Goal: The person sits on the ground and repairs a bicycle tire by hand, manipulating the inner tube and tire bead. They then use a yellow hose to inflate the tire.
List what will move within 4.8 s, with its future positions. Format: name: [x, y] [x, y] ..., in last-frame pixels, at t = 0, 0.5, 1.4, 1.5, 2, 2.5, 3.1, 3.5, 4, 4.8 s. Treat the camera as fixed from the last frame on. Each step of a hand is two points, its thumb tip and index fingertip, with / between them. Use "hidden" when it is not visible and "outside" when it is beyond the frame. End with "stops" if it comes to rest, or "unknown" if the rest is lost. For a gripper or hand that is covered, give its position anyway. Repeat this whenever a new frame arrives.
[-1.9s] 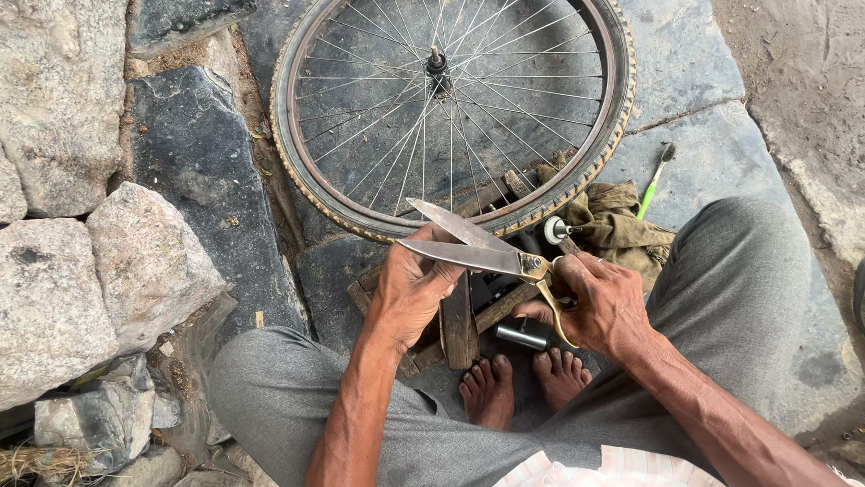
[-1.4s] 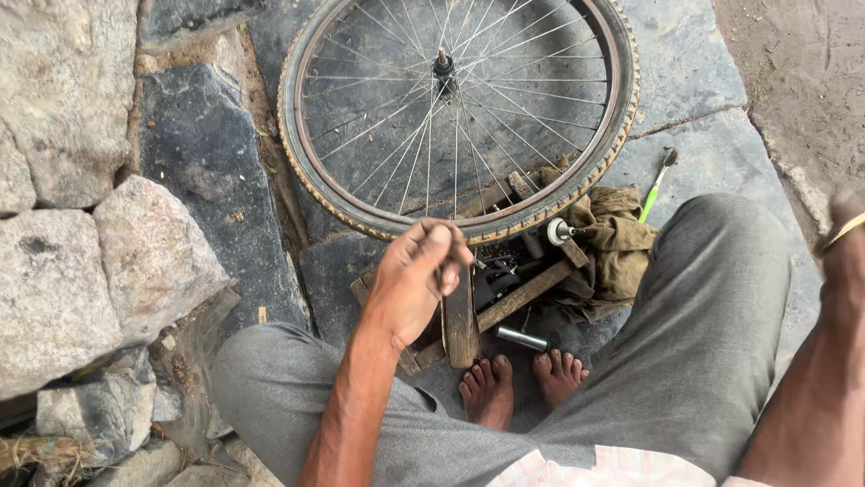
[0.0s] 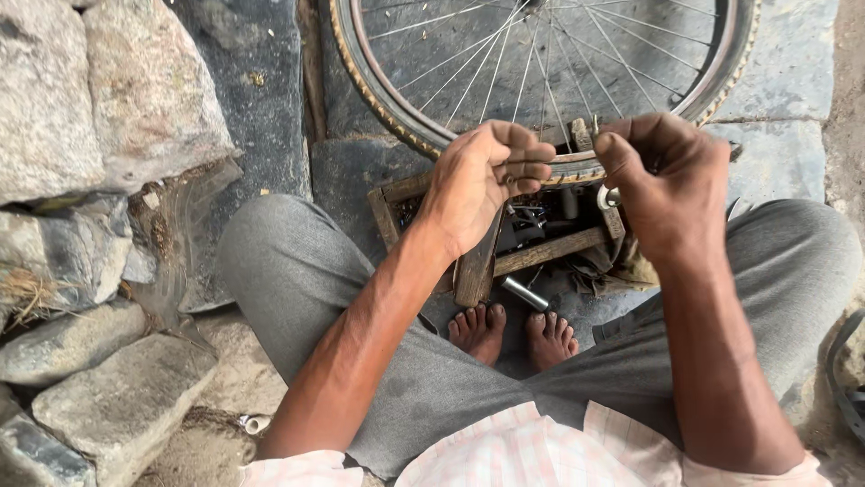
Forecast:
small valve pin with rubber sleeve: hidden hidden [497, 121] [495, 121] [486, 119] [503, 151] [528, 169] [531, 174] [540, 182] [555, 178]
thin piece of thread: hidden hidden hidden hidden hidden [559, 171] [543, 191] [543, 193] [550, 187] [559, 184]
left hand: [508, 142]/[525, 138] [503, 118]/[509, 109] [488, 110]/[494, 108] [485, 110]/[493, 108] [476, 108]/[483, 109] [497, 136]/[508, 136] [520, 154]/[528, 153] [525, 159]/[531, 158] [536, 173]/[544, 173] [552, 189]/[553, 182]
right hand: [599, 137]/[605, 144] [528, 107]/[531, 114] [431, 187]/[418, 184] [426, 187]/[413, 185] [470, 209]/[471, 207] [568, 176]/[568, 153] [568, 188]/[611, 122] [564, 189]/[603, 124] [571, 180]/[610, 119] [572, 178]/[617, 132]

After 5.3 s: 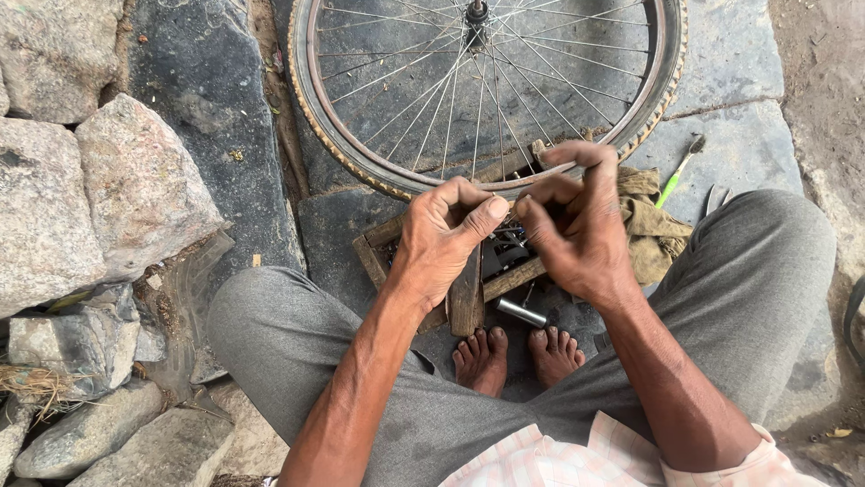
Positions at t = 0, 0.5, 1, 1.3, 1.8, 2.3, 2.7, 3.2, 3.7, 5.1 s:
small valve pin with rubber sleeve: [509, 203] [506, 202] [503, 198] [505, 199] [503, 200] [502, 196] [499, 198] [503, 192] [496, 189] hidden
left hand: [503, 208]/[498, 210] [498, 206]/[509, 205] [497, 205]/[510, 198] [501, 204]/[503, 200] [500, 207]/[511, 201] [502, 203]/[500, 199] [495, 202]/[491, 198] [504, 200]/[500, 200] [497, 199]/[491, 200] [489, 193]/[484, 202]
right hand: [526, 207]/[555, 160] [534, 194]/[567, 154] [534, 197]/[564, 161] [531, 197]/[564, 161] [531, 199]/[563, 163] [529, 200]/[562, 166] [519, 207]/[546, 172] [533, 193]/[560, 169] [531, 197]/[557, 173] [501, 213]/[502, 204]

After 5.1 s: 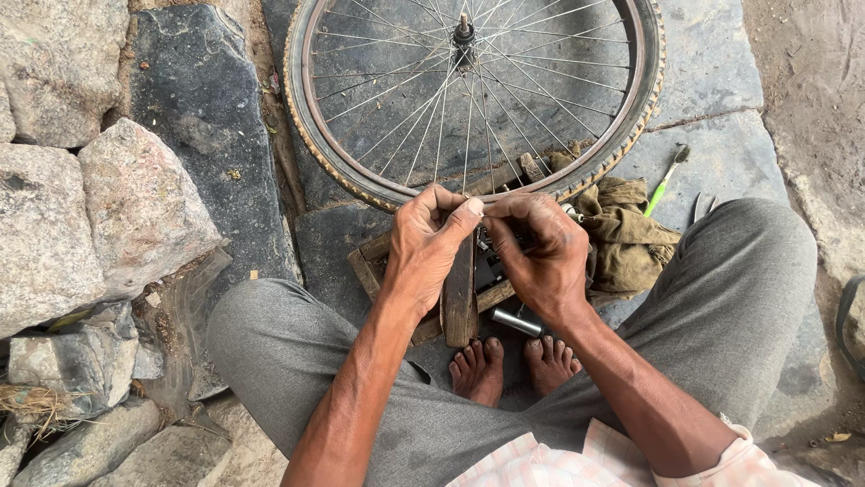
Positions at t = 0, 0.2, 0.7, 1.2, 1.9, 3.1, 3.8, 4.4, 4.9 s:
left hand: [478, 206]/[473, 215] [479, 206]/[474, 213] [481, 214]/[476, 218] [482, 208]/[479, 212] [493, 214]/[489, 213] [478, 206]/[480, 206] [496, 210]/[499, 212] [497, 220]/[487, 223] [493, 211]/[482, 221]
right hand: [490, 224]/[491, 216] [502, 216]/[503, 207] [498, 219]/[507, 213] [505, 216]/[512, 209] [511, 210]/[517, 209] [506, 218]/[517, 220] [512, 207]/[519, 203] [510, 212]/[519, 211] [503, 217]/[509, 216]

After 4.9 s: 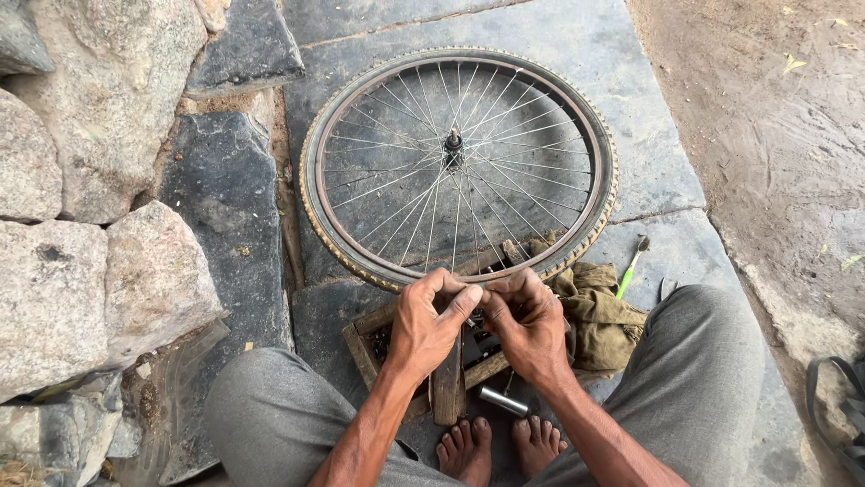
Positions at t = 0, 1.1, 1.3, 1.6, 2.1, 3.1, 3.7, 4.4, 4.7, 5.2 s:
left hand: [478, 289]/[469, 298] [485, 294]/[471, 300] [476, 287]/[465, 294] [468, 282]/[469, 288] [458, 278]/[456, 286] [478, 298]/[489, 297] [483, 298]/[489, 294] [477, 296]/[487, 289] [474, 301]/[481, 302] [473, 290]/[477, 286]
right hand: [487, 295]/[492, 294] [494, 292]/[499, 292] [489, 296]/[498, 297] [488, 293]/[490, 288] [497, 286]/[493, 284] [505, 282]/[502, 270] [504, 282]/[503, 269] [499, 296]/[485, 283] [508, 306]/[482, 290] [495, 291]/[501, 287]

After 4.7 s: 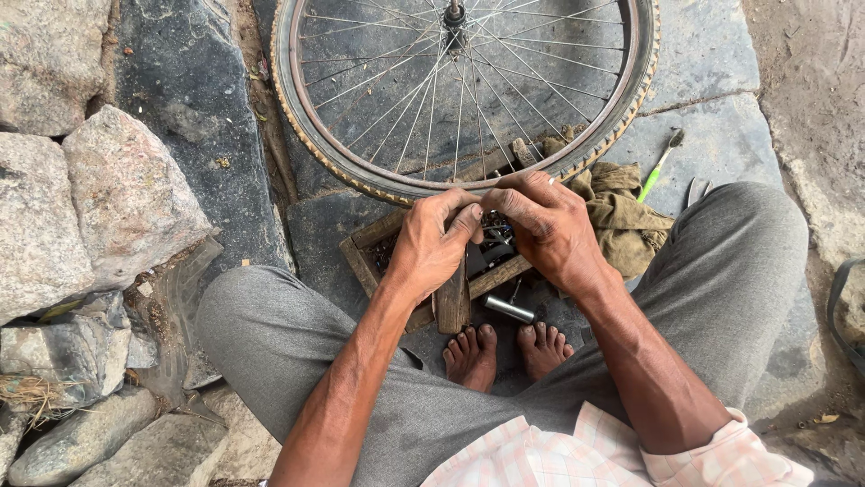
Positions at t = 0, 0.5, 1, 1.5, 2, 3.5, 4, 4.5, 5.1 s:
left hand: [478, 210]/[487, 210] [478, 198]/[482, 193] [483, 196]/[487, 197] [480, 196]/[485, 192] [484, 201]/[484, 202] [490, 206]/[495, 202] [483, 217]/[487, 223] [479, 204]/[481, 207] [476, 221]/[479, 214]
right hand: [517, 215]/[487, 197] [503, 199]/[510, 193] [503, 199]/[513, 206] [504, 196]/[514, 196] [506, 194]/[519, 196] [513, 196]/[521, 194] [511, 213]/[505, 205] [498, 205]/[509, 202] [519, 223]/[500, 213]

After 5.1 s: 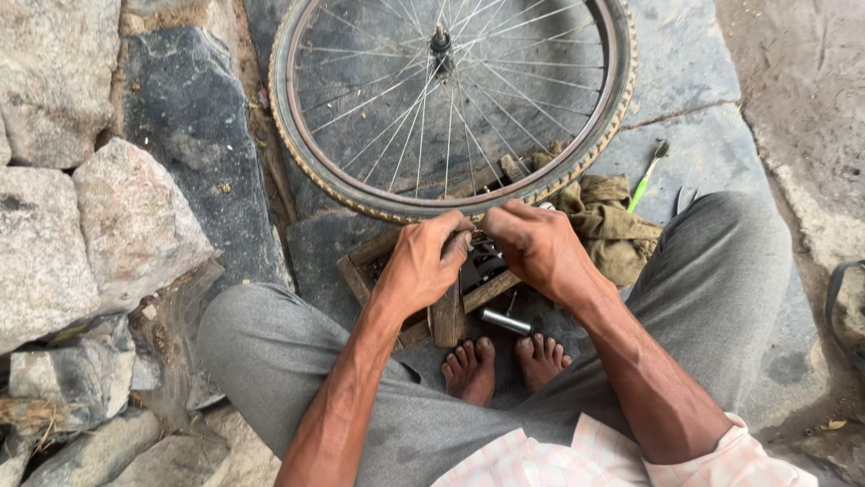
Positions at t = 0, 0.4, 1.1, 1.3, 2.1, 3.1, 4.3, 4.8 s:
small valve pin with rubber sleeve: [476, 227] [480, 219] [465, 203] [453, 204] [462, 207] stops
thin piece of thread: hidden hidden [489, 196] [484, 200] [482, 207] [477, 208] [479, 212] [482, 213]
left hand: [466, 236]/[468, 229] [474, 219]/[472, 218] [462, 208]/[473, 208] [449, 202]/[456, 196] [456, 209]/[460, 205] [466, 210]/[468, 210] [474, 210]/[479, 197] [475, 227]/[466, 206]
right hand: [507, 236]/[488, 227] [493, 211]/[502, 210] [509, 194]/[507, 182] [505, 198]/[503, 190] [497, 206]/[500, 212] [494, 210]/[496, 204] stops

